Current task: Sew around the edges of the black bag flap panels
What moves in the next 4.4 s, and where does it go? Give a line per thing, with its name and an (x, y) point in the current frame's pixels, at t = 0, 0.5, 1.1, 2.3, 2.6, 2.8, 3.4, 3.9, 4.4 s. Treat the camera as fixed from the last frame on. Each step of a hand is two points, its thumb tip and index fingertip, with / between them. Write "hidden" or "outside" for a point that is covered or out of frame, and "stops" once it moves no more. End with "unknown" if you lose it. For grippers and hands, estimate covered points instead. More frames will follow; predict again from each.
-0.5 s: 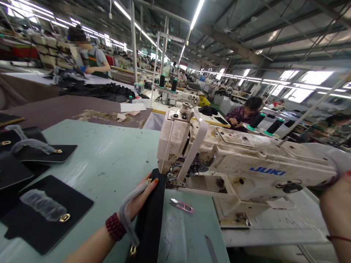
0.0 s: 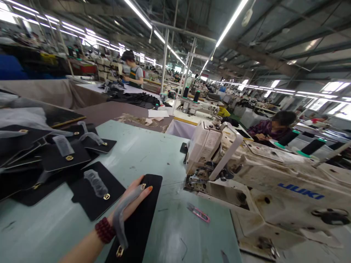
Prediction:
black bag flap panel with wrapped handle: (137, 218) (139, 235) (167, 161) (174, 177) (174, 177) (174, 177) hidden hidden hidden
black bag flap panel with wrapped handle: (97, 189) (97, 189) (95, 188) (125, 239) (136, 227) (151, 202) (171, 171) (170, 172) (172, 169)
left hand: (150, 186)/(145, 175) (152, 211)/(148, 188) (102, 188)/(101, 183) (120, 255)/(132, 240) (132, 224)/(131, 227) (150, 205)/(151, 199) (175, 169)/(177, 165) (175, 166)/(176, 168) (174, 177)/(176, 175)

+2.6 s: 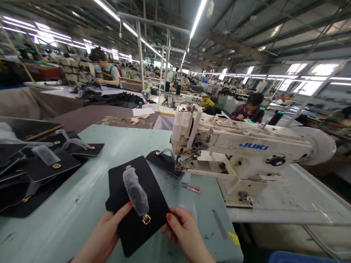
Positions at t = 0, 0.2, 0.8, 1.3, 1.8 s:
black bag flap panel with wrapped handle: (137, 202) (148, 183) (162, 156) stops
left hand: (134, 201)/(133, 205) (147, 185)/(148, 182) (165, 154)/(167, 152) (165, 152)/(166, 155) (165, 161)/(167, 160)
right hand: (168, 212)/(166, 219) (172, 192)/(169, 200) (176, 165)/(173, 177) (177, 165)/(171, 177) (178, 163)/(171, 174)

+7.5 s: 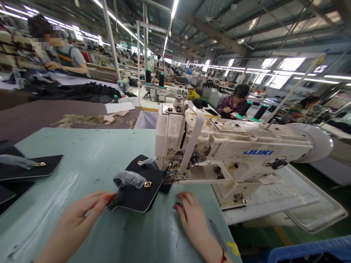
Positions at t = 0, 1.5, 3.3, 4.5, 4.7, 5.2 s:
black bag flap panel with wrapped handle: (137, 188) (121, 198) (126, 186) (136, 181) (144, 181) (131, 185)
left hand: (109, 201)/(115, 198) (153, 192)/(156, 176) (154, 183)/(155, 172) (151, 173)/(150, 172) (145, 202)/(150, 196) (159, 182)/(152, 199)
right hand: (178, 205)/(176, 198) (165, 192)/(159, 202) (165, 189)/(161, 206) (166, 177)/(164, 195) (165, 177)/(164, 196) (165, 180)/(165, 196)

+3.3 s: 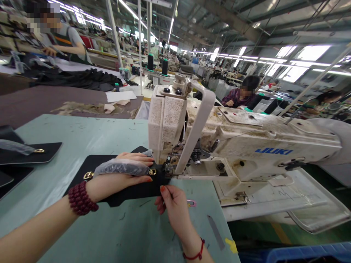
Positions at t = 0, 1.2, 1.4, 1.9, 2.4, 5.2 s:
black bag flap panel with wrapped handle: (121, 179) (132, 174) (140, 175) (127, 178) (128, 175) (134, 205)
left hand: (151, 177)/(153, 166) (149, 166)/(148, 164) (141, 197)/(146, 191) (156, 176)/(149, 192) (157, 170)/(151, 185) (161, 175)/(163, 182)
right hand: (162, 185)/(158, 200) (164, 172)/(162, 190) (164, 172)/(162, 191) (163, 175)/(162, 191) (163, 172)/(159, 184) unknown

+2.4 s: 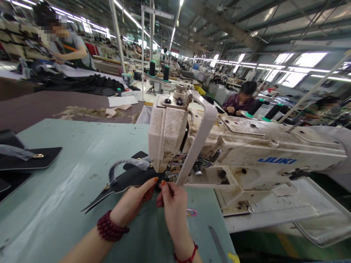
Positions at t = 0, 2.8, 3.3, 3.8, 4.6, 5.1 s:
black bag flap panel with wrapped handle: (126, 183) (132, 215) (132, 214) (134, 216) (153, 220) (154, 218)
sewing machine handwheel: (340, 145) hidden hidden outside stops
left hand: (157, 178)/(150, 194) (160, 182)/(162, 190) (160, 181)/(163, 188) (145, 175)/(145, 168) (163, 180)/(163, 180) (136, 197)/(139, 179)

